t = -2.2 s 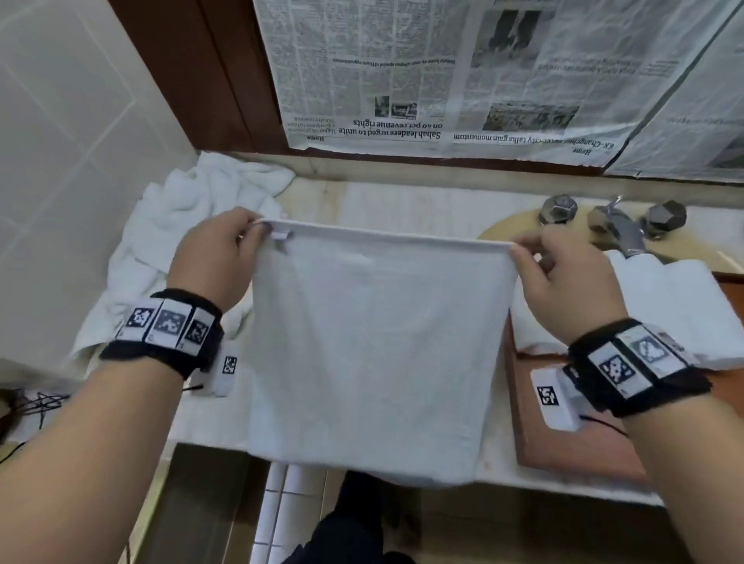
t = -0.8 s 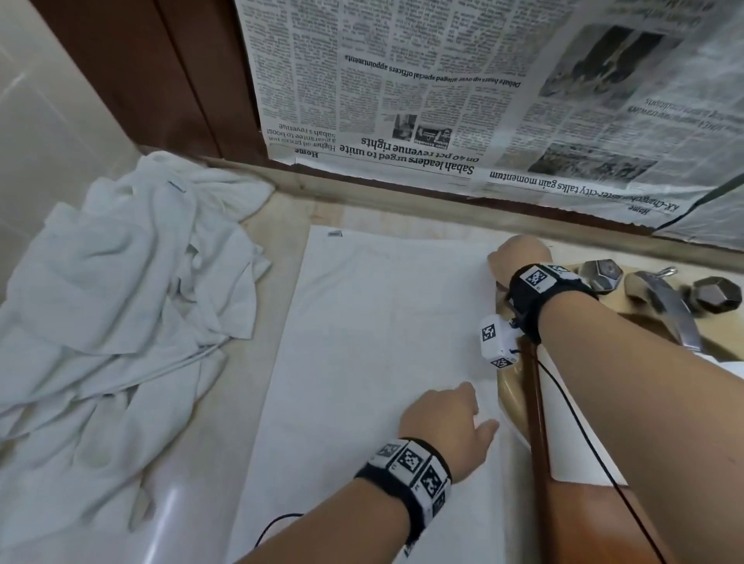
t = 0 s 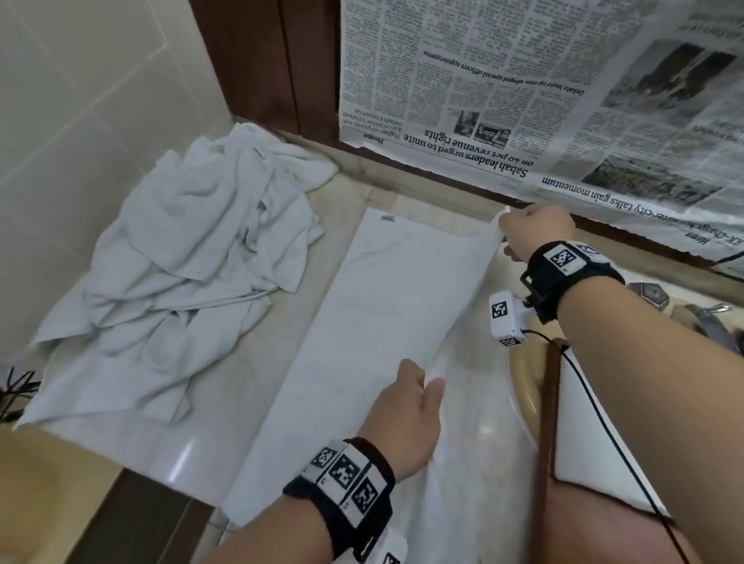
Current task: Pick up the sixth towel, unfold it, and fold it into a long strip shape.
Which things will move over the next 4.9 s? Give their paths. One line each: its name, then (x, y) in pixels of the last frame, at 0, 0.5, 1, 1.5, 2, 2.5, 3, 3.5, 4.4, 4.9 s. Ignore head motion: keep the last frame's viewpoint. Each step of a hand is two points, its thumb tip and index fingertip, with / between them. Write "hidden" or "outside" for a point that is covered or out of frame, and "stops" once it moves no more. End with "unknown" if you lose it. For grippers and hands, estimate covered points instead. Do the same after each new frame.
white hand towel: (370, 366) (361, 354) (363, 361) (361, 389) (335, 408) (338, 401) (360, 385) (356, 388) (352, 397) (350, 401)
left hand: (436, 374)/(424, 387) (331, 338)/(309, 339) (328, 349)/(308, 345) (305, 432)/(297, 423) (163, 562)/(182, 532) (232, 477)/(218, 452) (244, 466)/(249, 458) (240, 447)/(234, 453) (216, 475)/(217, 489) (218, 475)/(212, 495)
right hand: (509, 220)/(504, 234) (400, 205)/(400, 213) (390, 270)/(399, 235) (410, 283)/(431, 244) (411, 283)/(428, 246) (409, 282)/(425, 248) (447, 241)/(450, 226) (432, 246)/(446, 240) (430, 230)/(436, 232) (431, 229)/(439, 227)

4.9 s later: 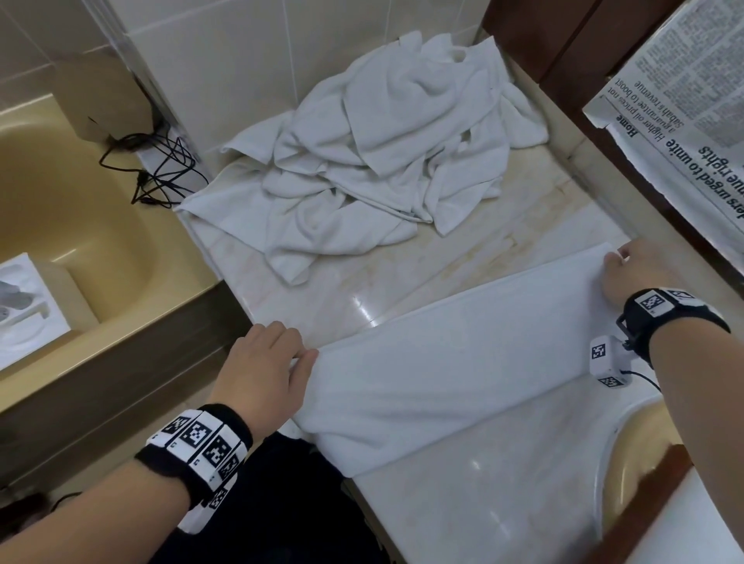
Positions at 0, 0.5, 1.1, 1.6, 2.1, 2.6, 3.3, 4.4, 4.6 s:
white hand towel: (442, 366) (445, 364) (446, 370) (434, 380) (444, 379) (446, 376) (457, 371) (480, 346) (476, 340)
left hand: (310, 353)/(294, 365) (358, 339)/(342, 354) (355, 371)/(323, 392) (337, 395)/(309, 427) (321, 384)/(294, 418) (322, 385)/(292, 415) (419, 415)/(397, 339) (420, 378)/(414, 320) (423, 381)/(414, 321)
right hand: (618, 256)/(624, 259) (615, 253)/(621, 258) (608, 253)/(617, 260) (603, 252)/(616, 259) (604, 251)/(614, 259) (608, 253)/(616, 261) (472, 341)/(537, 280) (507, 309)/(545, 250) (474, 349)/(501, 287)

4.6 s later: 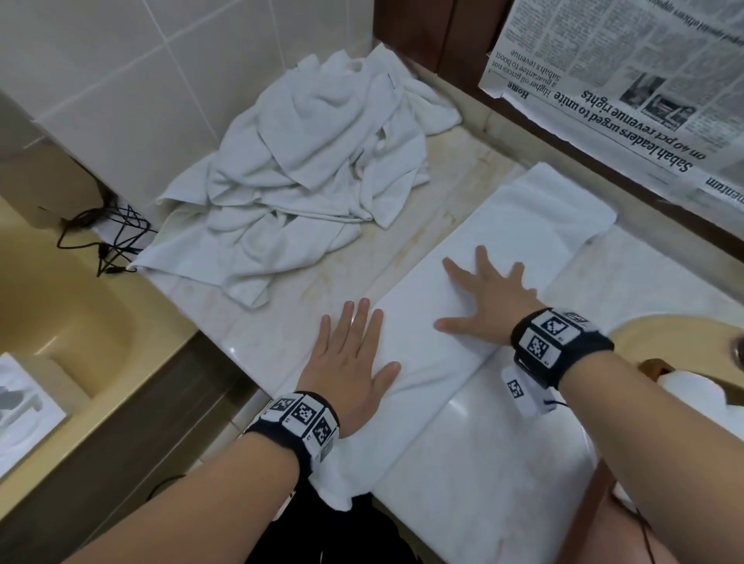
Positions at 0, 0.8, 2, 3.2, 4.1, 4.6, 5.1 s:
white hand towel: (436, 314) (465, 302) (448, 320) (460, 315) (456, 316) (462, 309) (461, 315)
left hand: (393, 364)/(375, 312) (375, 440)/(366, 350) (317, 427)/(317, 414) (393, 457)/(370, 353) (392, 479)/(357, 360) (326, 465)/(357, 402) (317, 437)/(341, 417)
right hand: (437, 323)/(449, 260) (432, 396)/(443, 369) (390, 484)/(423, 443) (459, 401)/(478, 357) (489, 278)/(503, 250) (364, 478)/(390, 417) (376, 497)/(390, 446)

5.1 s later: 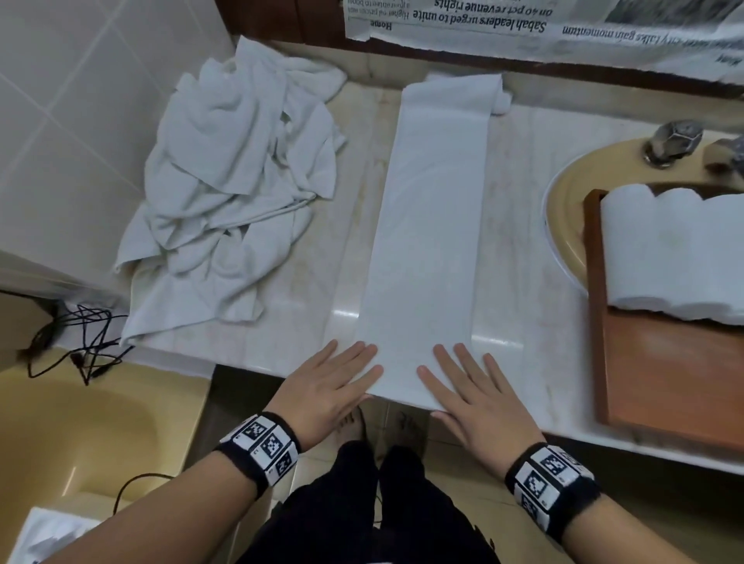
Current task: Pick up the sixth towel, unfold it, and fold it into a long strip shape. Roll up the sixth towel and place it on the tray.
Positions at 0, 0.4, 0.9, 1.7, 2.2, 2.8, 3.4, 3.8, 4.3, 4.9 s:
left hand: (367, 392)/(378, 367) (368, 383)/(377, 366) (363, 370)/(366, 367) (351, 385)/(370, 378) (385, 386)/(381, 371) (387, 363)/(380, 362) (386, 353)/(365, 352) (389, 352)/(378, 348) (387, 367)/(375, 353) (376, 359)/(370, 350)
right hand: (438, 409)/(428, 367) (447, 403)/(432, 386) (453, 400)/(443, 392) (459, 388)/(444, 388) (447, 401)/(437, 386) (458, 384)/(449, 387) (453, 369)/(443, 365) (457, 378)/(447, 372) (458, 390)/(449, 373) (461, 381)/(453, 373)

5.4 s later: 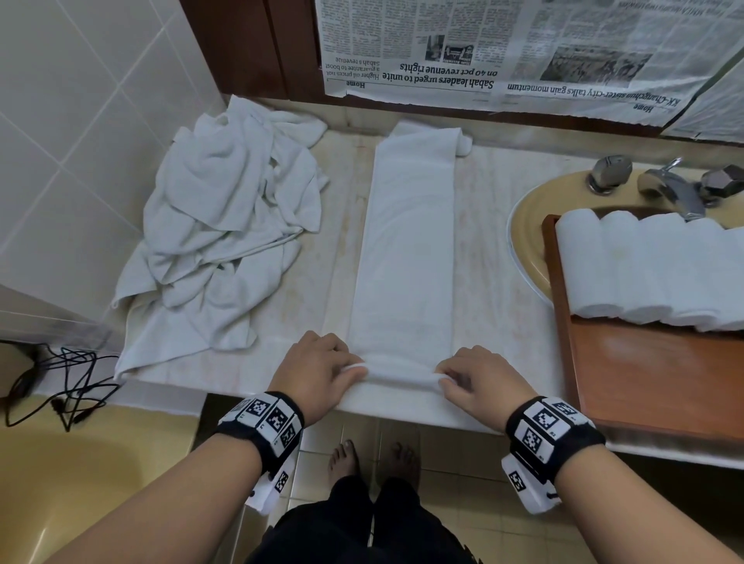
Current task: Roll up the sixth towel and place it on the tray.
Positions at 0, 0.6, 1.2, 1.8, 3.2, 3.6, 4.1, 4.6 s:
white hand towel: (406, 261) (408, 260) (407, 260) (409, 252) (408, 249) (407, 248) (406, 243) (406, 242)
left hand: (366, 365)/(363, 363) (366, 363)/(358, 359) (367, 373)/(355, 354) (364, 350)/(357, 345) (360, 354)/(359, 331) (364, 340)/(358, 328) (361, 324)/(358, 326) (361, 312)/(357, 311)
right hand: (441, 379)/(437, 384) (446, 384)/(441, 378) (445, 395)/(443, 374) (442, 371)/(442, 365) (443, 374)/(439, 350) (443, 362)/(441, 344) (441, 339)/(439, 336) (439, 332)/(442, 327)

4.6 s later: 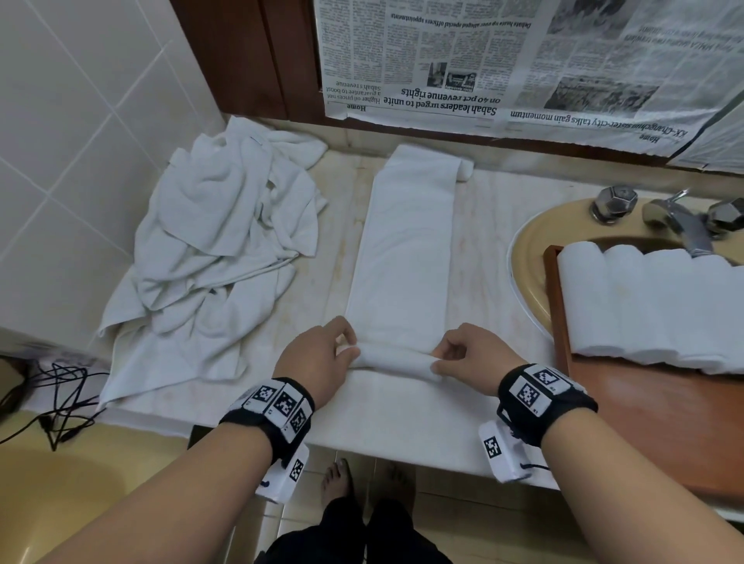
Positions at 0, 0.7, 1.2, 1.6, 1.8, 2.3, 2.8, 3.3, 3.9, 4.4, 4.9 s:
left hand: (354, 345)/(350, 345) (350, 376)/(348, 352) (352, 360)/(350, 347) (350, 345)/(352, 338) (351, 336)/(354, 330) (351, 330)/(348, 328) (354, 368)/(346, 337) (357, 342)/(354, 327) (351, 326)/(344, 332) (354, 313)/(349, 309) (364, 337)/(353, 322)
right hand: (434, 368)/(438, 363) (440, 387)/(435, 362) (434, 379)/(433, 358) (431, 364)/(430, 350) (431, 357)/(430, 352) (433, 355)/(426, 349) (432, 383)/(428, 353) (429, 358)/(423, 338) (433, 350)/(441, 336) (435, 338)/(439, 331) (426, 353)/(431, 335)

